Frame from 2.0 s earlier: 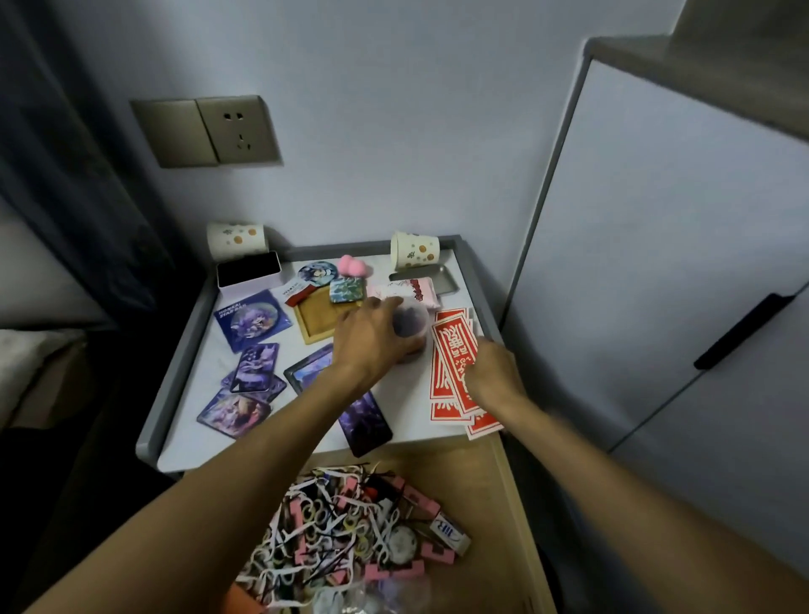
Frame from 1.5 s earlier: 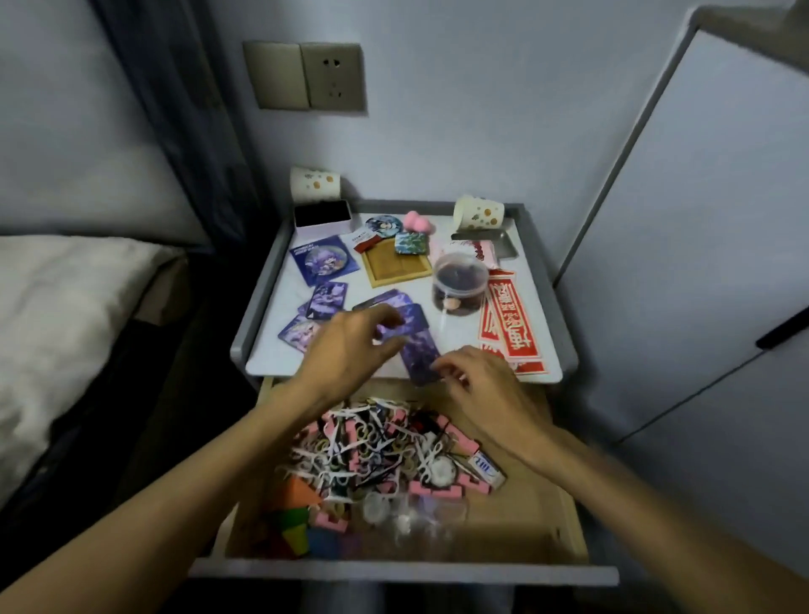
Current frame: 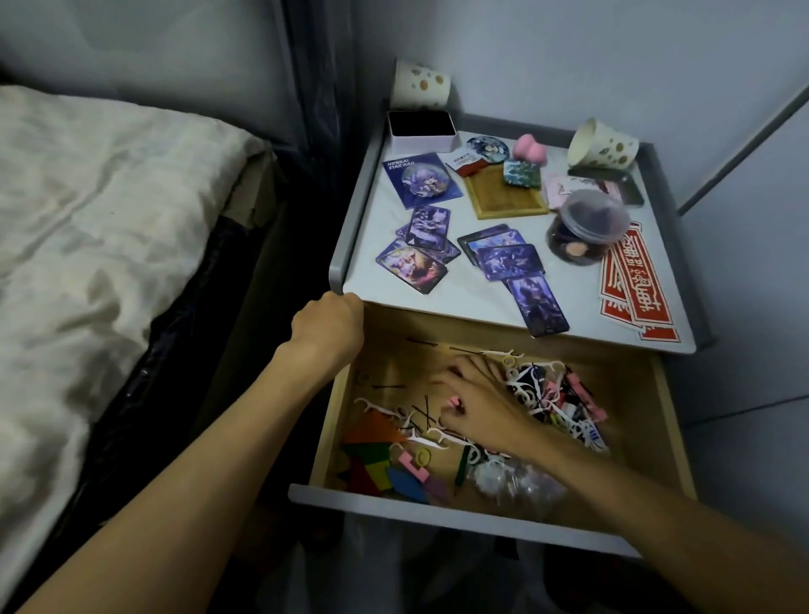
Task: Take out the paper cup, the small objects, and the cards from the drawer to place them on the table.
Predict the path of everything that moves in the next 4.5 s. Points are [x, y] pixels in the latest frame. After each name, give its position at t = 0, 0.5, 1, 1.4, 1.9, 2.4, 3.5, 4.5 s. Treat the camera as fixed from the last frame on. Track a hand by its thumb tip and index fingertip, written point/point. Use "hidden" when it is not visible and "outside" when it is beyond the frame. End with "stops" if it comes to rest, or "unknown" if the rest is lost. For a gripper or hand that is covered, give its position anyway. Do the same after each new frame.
left hand: [339, 317]/[341, 310] [340, 312]/[340, 308] [339, 314]/[342, 308] [340, 316]/[342, 312] [353, 322]/[347, 317] [360, 323]/[350, 310] [358, 324]/[353, 322] [370, 318]/[358, 318]
right hand: [435, 406]/[423, 379] [379, 387]/[370, 382] [415, 426]/[387, 401] [393, 425]/[363, 397] [404, 420]/[399, 413] [397, 443]/[390, 416] [426, 375]/[419, 349] [409, 412]/[405, 400]

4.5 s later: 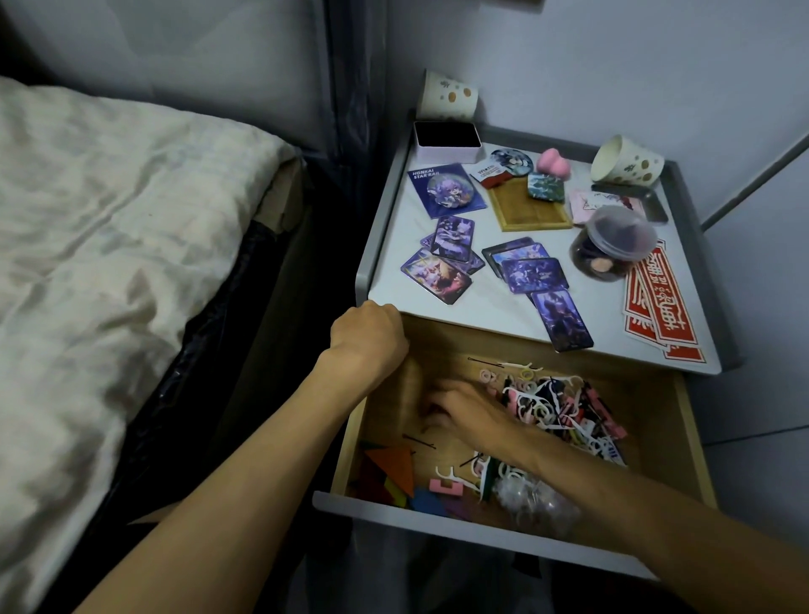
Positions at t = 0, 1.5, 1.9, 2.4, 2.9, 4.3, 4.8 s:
pile of small hangers, clips and rings: [556, 415] [545, 443] [540, 448] [564, 436] [570, 433] [557, 440] [557, 440]
left hand: [393, 326]/[381, 326] [368, 337]/[376, 320] [368, 337]/[375, 326] [371, 338]/[377, 324] [369, 337]/[374, 325] [411, 182]/[417, 185] [406, 178]/[409, 179]
right hand: [427, 421]/[423, 409] [491, 413]/[497, 409] [506, 398]/[516, 400] [434, 466]/[436, 445] [447, 485]/[439, 461] [491, 228]/[492, 214] [459, 151]/[449, 132]

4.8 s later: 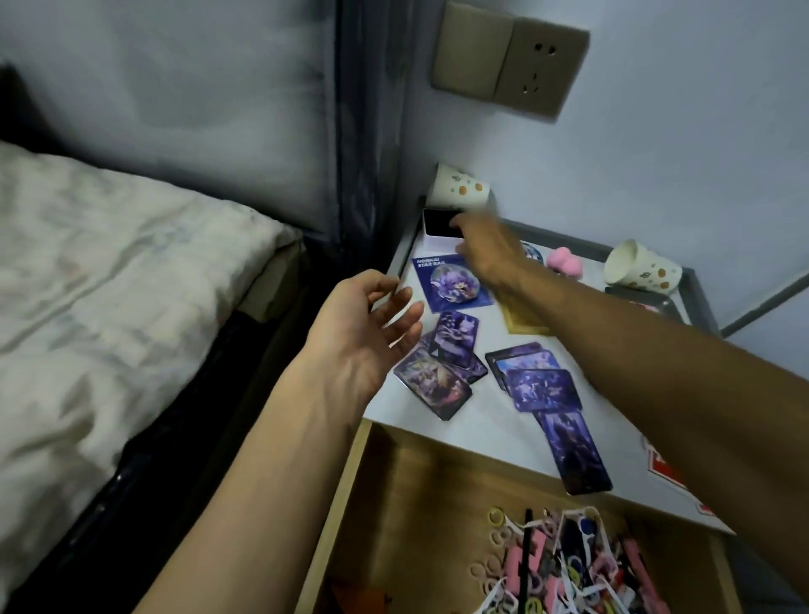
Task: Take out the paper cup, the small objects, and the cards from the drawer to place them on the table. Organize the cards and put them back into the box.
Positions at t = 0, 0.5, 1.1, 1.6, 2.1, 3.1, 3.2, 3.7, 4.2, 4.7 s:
white box with dark interior: [442, 228] [446, 231] [446, 297] [438, 327] [379, 304] [351, 306] [350, 304] [362, 315] [484, 412] [570, 470]
pink character card: [432, 384] [432, 384] [432, 384] [432, 384] [432, 381] [456, 337] [456, 342] [447, 333] [594, 429] [626, 464]
purple and white character card: [454, 338] [454, 338] [454, 338] [454, 338] [454, 338] [454, 338] [453, 334] [443, 330] [535, 415] [571, 459]
left hand: [403, 285]/[406, 284] [386, 281]/[392, 282] [421, 291]/[426, 303] [428, 331]/[427, 325] [375, 313]/[380, 302] [346, 313]/[351, 299] [346, 315]/[351, 298] [356, 324]/[359, 310] [478, 383]/[485, 399] [556, 431]/[561, 439]
right hand: [465, 243]/[456, 223] [459, 243]/[456, 236] [484, 320]/[473, 312] [539, 422]/[559, 370] [452, 399]/[481, 349] [437, 346]/[468, 333] [429, 331]/[469, 327] [439, 320]/[475, 310] [579, 399]/[566, 395] [610, 439]/[598, 429]

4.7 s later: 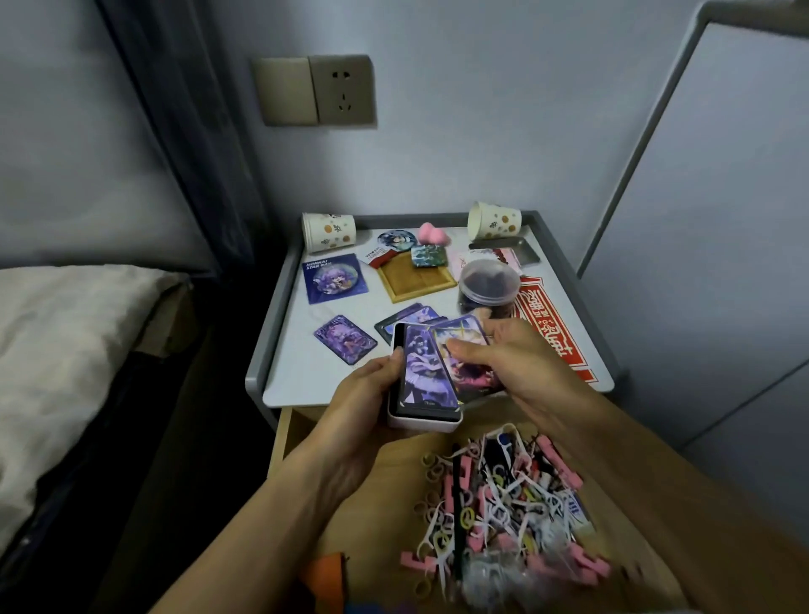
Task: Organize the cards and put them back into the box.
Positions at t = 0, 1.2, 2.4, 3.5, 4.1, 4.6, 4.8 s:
white box with dark interior: [425, 377] [445, 375] [279, 322] [244, 315] [220, 320] [199, 325] [197, 328]
pink character card: [465, 358] [445, 373] [246, 319] [213, 312] [184, 316] [162, 321] [159, 325]
violet character card: [345, 338] [345, 338] [345, 338] [345, 338] [345, 338] [334, 346] [326, 348]
blue-purple character card: hidden hidden [443, 338] [436, 333] [372, 335] [367, 341] [362, 343]
left hand: [404, 351]/[423, 360] [437, 364]/[440, 363] [273, 315]/[282, 308] [237, 308]/[252, 303] [212, 315]/[221, 310] [195, 317]/[202, 309] [188, 316]/[200, 308]
right hand: [448, 344]/[443, 341] [447, 345]/[452, 334] [378, 345]/[413, 321] [385, 326]/[393, 278] [313, 334]/[332, 294] [315, 361]/[347, 316] [310, 364]/[335, 333]

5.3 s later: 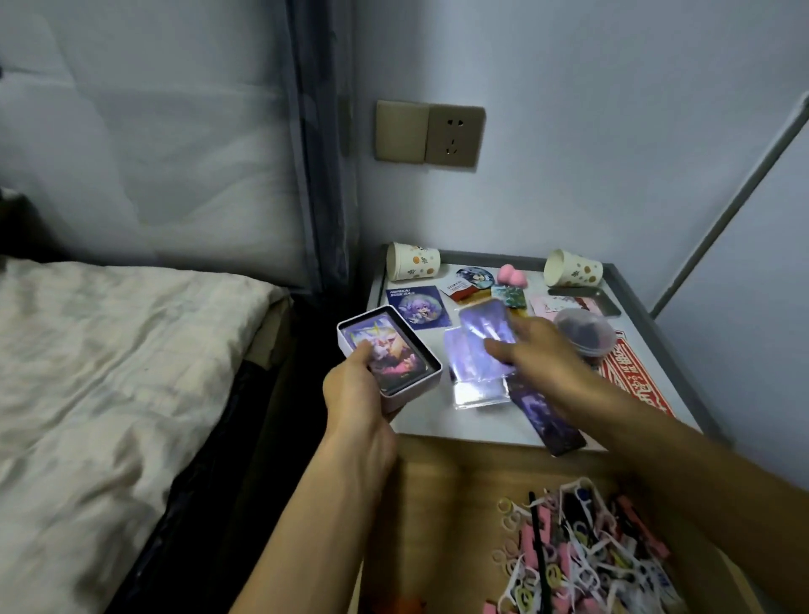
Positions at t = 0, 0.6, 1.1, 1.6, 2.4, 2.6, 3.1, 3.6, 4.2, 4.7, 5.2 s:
white box with dark interior: [389, 353] [550, 413] [547, 411] [534, 414] [394, 348] [397, 353] [371, 347] [358, 351] [481, 405] [552, 434] [545, 430]
violet character card: [477, 370] [572, 414] hidden hidden hidden hidden hidden hidden hidden hidden hidden
blue-purple character card: [488, 332] [572, 383] [553, 406] [535, 411] [395, 344] [397, 349] [371, 345] [358, 347] [479, 404] [551, 439] [545, 429]
bright blue and pink character card: [498, 356] [498, 356] [498, 356] [498, 356] [497, 356] [488, 358] [466, 350] [458, 334] [575, 379] [601, 372] [602, 374]
dark-bordered character card: [480, 365] [480, 365] [480, 365] [480, 365] [480, 365] [479, 368] [464, 370] [452, 367] [566, 438] [579, 415] [610, 430]
left hand: [379, 341]/[393, 342] [538, 383]/[536, 393] [538, 392]/[539, 398] [528, 398]/[539, 404] [395, 339]/[400, 337] [395, 343]/[401, 342] [369, 336]/[373, 336] [359, 338]/[360, 337] [480, 392]/[479, 396] [547, 409]/[549, 418] [543, 407]/[540, 417]
right hand: [485, 337]/[483, 326] [566, 391]/[564, 375] [548, 411]/[574, 397] [532, 413]/[563, 397] [487, 369]/[517, 344] [466, 365]/[506, 332] [443, 369]/[488, 318] [446, 345]/[460, 304] [580, 375]/[578, 333] [607, 363]/[617, 337] [613, 364]/[611, 339]

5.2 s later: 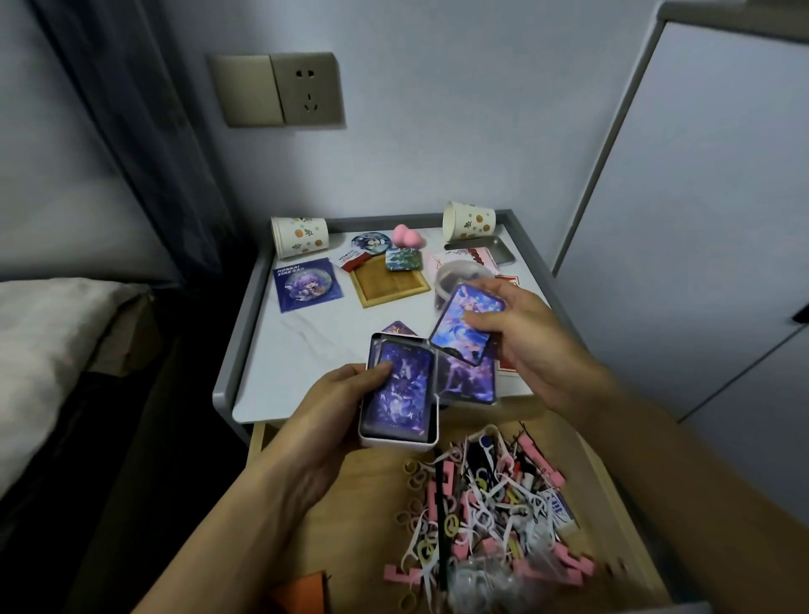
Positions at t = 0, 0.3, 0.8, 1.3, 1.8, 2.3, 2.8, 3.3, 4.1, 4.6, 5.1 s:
white box with dark interior: [399, 391] [374, 374] [385, 385] [406, 395] [403, 389] [390, 383] [388, 377] [392, 381] [389, 384] [349, 389] [320, 365]
blue-purple character card: [399, 390] [375, 373] [380, 381] hidden hidden hidden hidden hidden hidden hidden hidden
bright blue and pink character card: [466, 323] [433, 363] [424, 352] [418, 354] [405, 367] [390, 366] [397, 368] [403, 368] [384, 376] [344, 381] [313, 355]
dark-bordered character card: [466, 379] [456, 423] [429, 405] [409, 406] [404, 411] [389, 409] [368, 369] [374, 378] hidden hidden hidden
left hand: [392, 368]/[397, 378] [380, 360]/[369, 365] [376, 365]/[381, 375] [388, 359]/[409, 382] [386, 367]/[404, 381] [376, 368]/[393, 376] [375, 366]/[387, 368] [384, 372]/[382, 364] [375, 372]/[390, 378] [342, 376]/[355, 379] [312, 353]/[323, 352]
right hand: [464, 311]/[463, 286] [420, 358]/[423, 340] [419, 346]/[423, 330] [409, 345]/[417, 308] [397, 356]/[401, 318] [394, 397]/[396, 316] [399, 375]/[407, 326] [405, 363]/[411, 319] [391, 399]/[379, 327] [392, 369]/[387, 332] [426, 391]/[456, 367]

